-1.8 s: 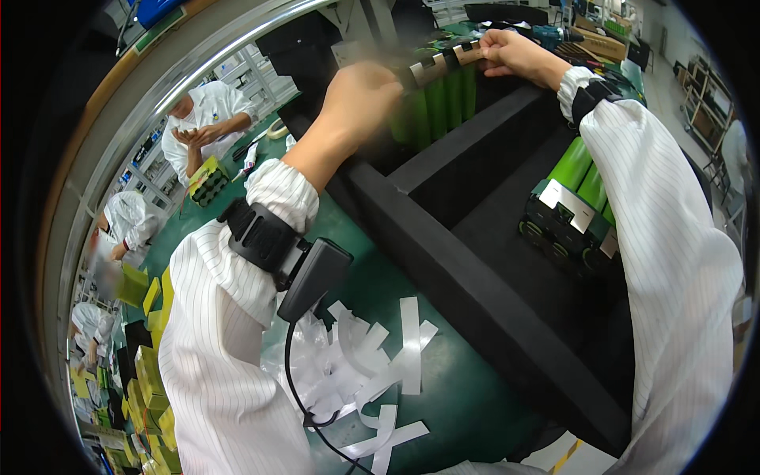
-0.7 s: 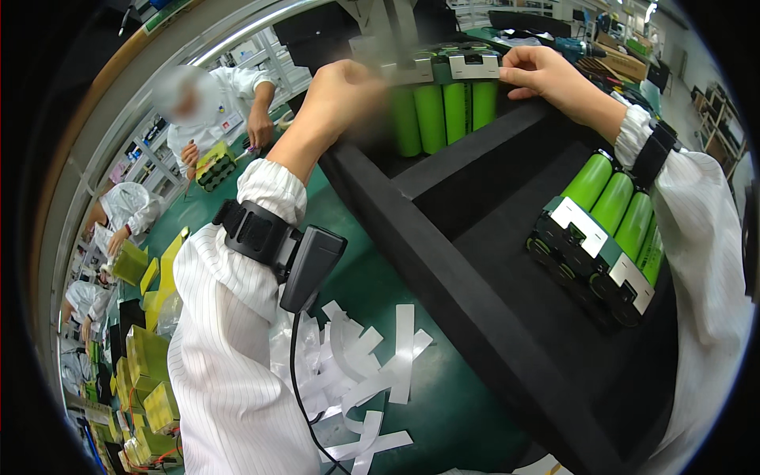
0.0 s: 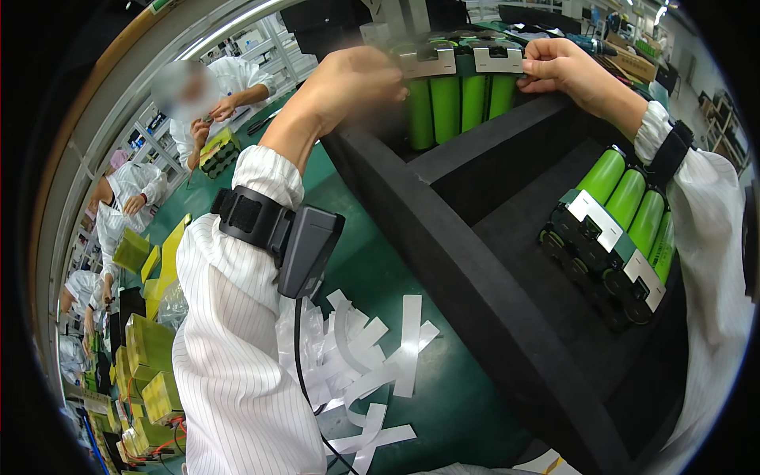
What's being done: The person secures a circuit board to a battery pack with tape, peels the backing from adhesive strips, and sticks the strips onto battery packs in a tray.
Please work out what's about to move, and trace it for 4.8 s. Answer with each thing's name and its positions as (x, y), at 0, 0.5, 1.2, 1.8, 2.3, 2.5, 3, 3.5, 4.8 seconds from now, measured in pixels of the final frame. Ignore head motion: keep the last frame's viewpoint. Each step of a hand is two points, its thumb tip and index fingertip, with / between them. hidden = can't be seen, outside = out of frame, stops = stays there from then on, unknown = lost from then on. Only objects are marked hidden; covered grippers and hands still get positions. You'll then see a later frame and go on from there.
green battery pack with metal tabs: (458, 95) (457, 96) (457, 96) (457, 96) (456, 94) (462, 94) (460, 93) (459, 90) (439, 86)
left hand: (396, 71)/(394, 74) (403, 89)/(393, 91) (400, 80)/(388, 84) (395, 75)/(385, 79) (395, 72)/(380, 67) (402, 75)/(387, 61) (404, 79)/(402, 63) (404, 80)/(395, 64) (367, 14)/(401, 62)
right hand: (522, 62)/(523, 71) (519, 67)/(525, 74) (519, 60)/(523, 70) (517, 60)/(518, 65) (517, 53)/(509, 40) (516, 83)/(505, 64) (521, 53)/(509, 20) (499, 69)/(479, 8) outside/(498, 37)

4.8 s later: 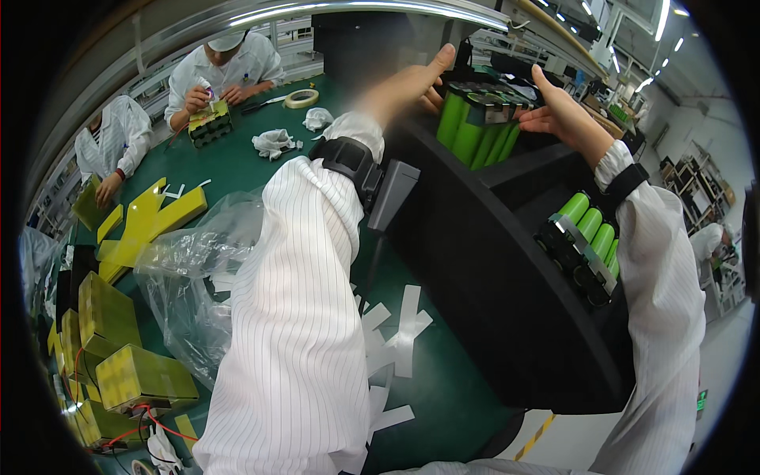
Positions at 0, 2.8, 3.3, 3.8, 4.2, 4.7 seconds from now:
green battery pack with metal tabs: (482, 121) (375, 380) stops
dark green adhesive strip: hidden (221, 234) (226, 255) (240, 303) (312, 444) hidden
left hand: (446, 47)/(438, 90) (244, 263)/(245, 254) (262, 250)/(264, 249) (240, 397)/(237, 386) outside/(300, 414) (445, 464)/(439, 457)

